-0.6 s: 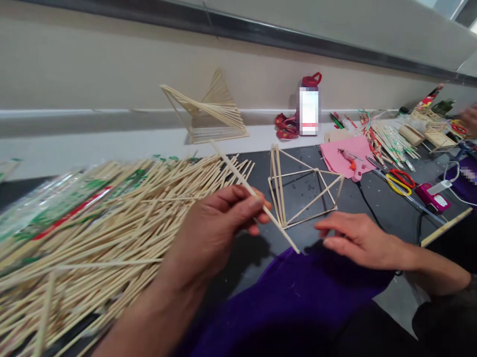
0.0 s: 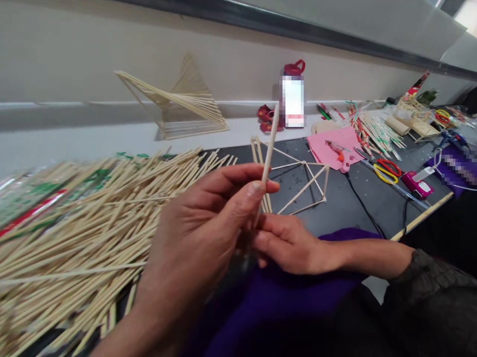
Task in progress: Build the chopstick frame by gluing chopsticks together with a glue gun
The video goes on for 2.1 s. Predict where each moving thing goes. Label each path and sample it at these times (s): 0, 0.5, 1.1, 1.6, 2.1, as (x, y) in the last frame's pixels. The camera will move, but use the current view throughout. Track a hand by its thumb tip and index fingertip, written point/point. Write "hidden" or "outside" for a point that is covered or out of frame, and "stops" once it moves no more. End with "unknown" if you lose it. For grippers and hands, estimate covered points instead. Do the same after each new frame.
single wooden chopstick: (265, 178) (257, 190) (255, 198) (230, 189) (206, 201)
left hand: (265, 178)/(267, 172) (243, 182)/(247, 188) (222, 165)/(226, 165) (237, 171)/(244, 178) (217, 197)/(235, 201)
right hand: (240, 240)/(249, 253) (239, 231)/(250, 239) (243, 236)/(249, 246) (240, 237)/(249, 246) (241, 237)/(244, 246)

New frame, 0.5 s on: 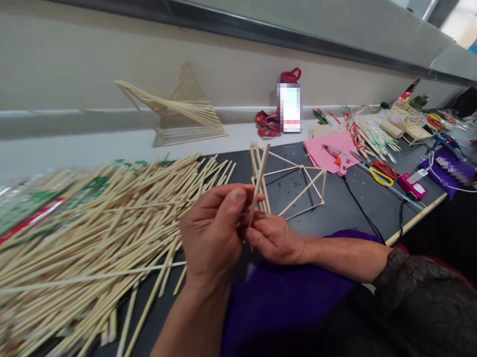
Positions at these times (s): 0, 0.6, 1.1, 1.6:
single wooden chopstick: (256, 193) (255, 202) (231, 193) (206, 205)
left hand: (244, 186)/(247, 192) (223, 171)/(227, 171) (237, 176)/(244, 182) (217, 201)/(234, 205)
right hand: (239, 234)/(250, 242) (244, 239)/(249, 248) (241, 240)/(249, 249) (241, 240)/(244, 249)

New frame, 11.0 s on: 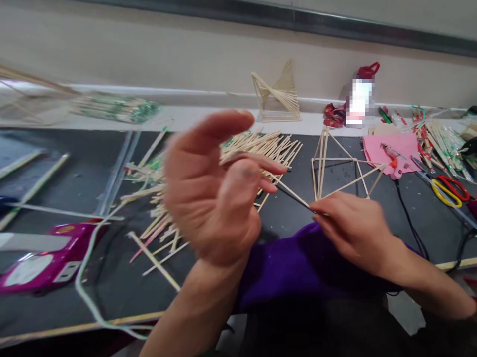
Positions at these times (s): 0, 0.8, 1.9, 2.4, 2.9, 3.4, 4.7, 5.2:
single wooden chopstick: (286, 190) (279, 184) (303, 196) (297, 200) (294, 205) (302, 199) stops
small bunch of chopsticks: hidden hidden hidden hidden (239, 99) (230, 119) (266, 224) (266, 224)
pile of wooden chopsticks: (257, 164) (257, 164) (257, 164) (257, 164) (257, 164) (257, 164) (257, 164) (222, 182)
left hand: (260, 170)/(253, 135) (273, 167)/(273, 166) (297, 188)/(293, 206) (263, 141)/(259, 139) (246, 103)/(237, 105) (252, 123)/(246, 126) (231, 159)/(235, 155) (238, 216)/(221, 190)
right hand: (308, 210)/(302, 212) (295, 211)/(294, 215) (302, 205)/(297, 215) (298, 209)/(292, 220) (296, 215)/(290, 224) (301, 208)/(296, 217) stops

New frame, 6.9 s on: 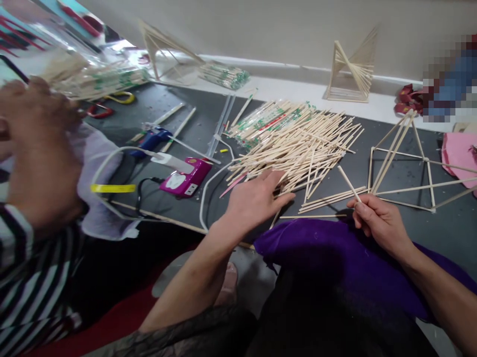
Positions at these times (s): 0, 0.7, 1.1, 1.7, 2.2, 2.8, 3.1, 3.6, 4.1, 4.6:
single wooden chopstick: (355, 192) (354, 193) (352, 193) (352, 192) (351, 191) (352, 190) (352, 190) (352, 189) (353, 189) (376, 176)
small bunch of chopsticks: (331, 200) (331, 200) (331, 200) (331, 200) (331, 200) (335, 200) (327, 181) (319, 183) stops
single wooden chopstick: hidden hidden hidden hidden hidden hidden hidden (314, 113) (311, 59) (337, 140)
left hand: (290, 192)/(282, 180) (278, 156)/(275, 148) (301, 165)/(283, 147) (304, 162)/(292, 150) (305, 163)/(305, 136) (329, 212)/(335, 198) (319, 190)/(325, 186) (313, 114)/(314, 115) (322, 42)/(312, 41) (332, 134)/(332, 130)
right hand: (354, 204)/(346, 211) (352, 203)/(348, 215) (351, 204)/(348, 218) (353, 203)/(347, 213) (353, 203)/(350, 218) (353, 203)/(350, 217) (353, 202)/(345, 208) (353, 201)/(346, 210) (355, 200)/(346, 209) (375, 188)/(362, 194)

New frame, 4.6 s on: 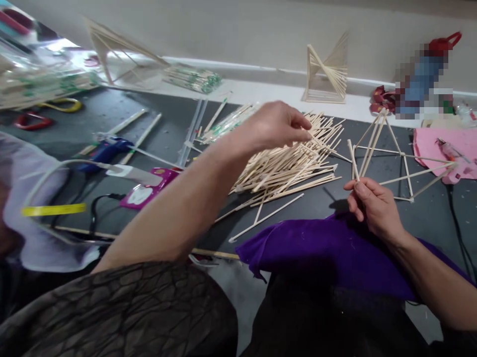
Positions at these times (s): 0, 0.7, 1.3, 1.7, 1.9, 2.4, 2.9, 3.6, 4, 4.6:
single wooden chopstick: (356, 172) (370, 183) (360, 175) (358, 169) (356, 156) (349, 161) (365, 178) (390, 194) (402, 188) (409, 136)
left hand: (311, 134)/(311, 130) (361, 126)/(361, 137) (365, 148)/(364, 153) (354, 136)/(355, 142) (365, 157)/(368, 158) (362, 161)/(360, 168) (378, 189)/(365, 192) (385, 215)/(375, 217) (394, 212)/(382, 213) (370, 140)/(366, 137)
right hand: (355, 183)/(344, 190) (371, 194)/(359, 202) (384, 233)/(381, 255) (385, 220)/(381, 237) (375, 210)/(378, 229) (363, 208)/(378, 229) (405, 195)/(391, 196) (426, 163)/(422, 171) (430, 162)/(423, 161) (440, 80)/(442, 90)

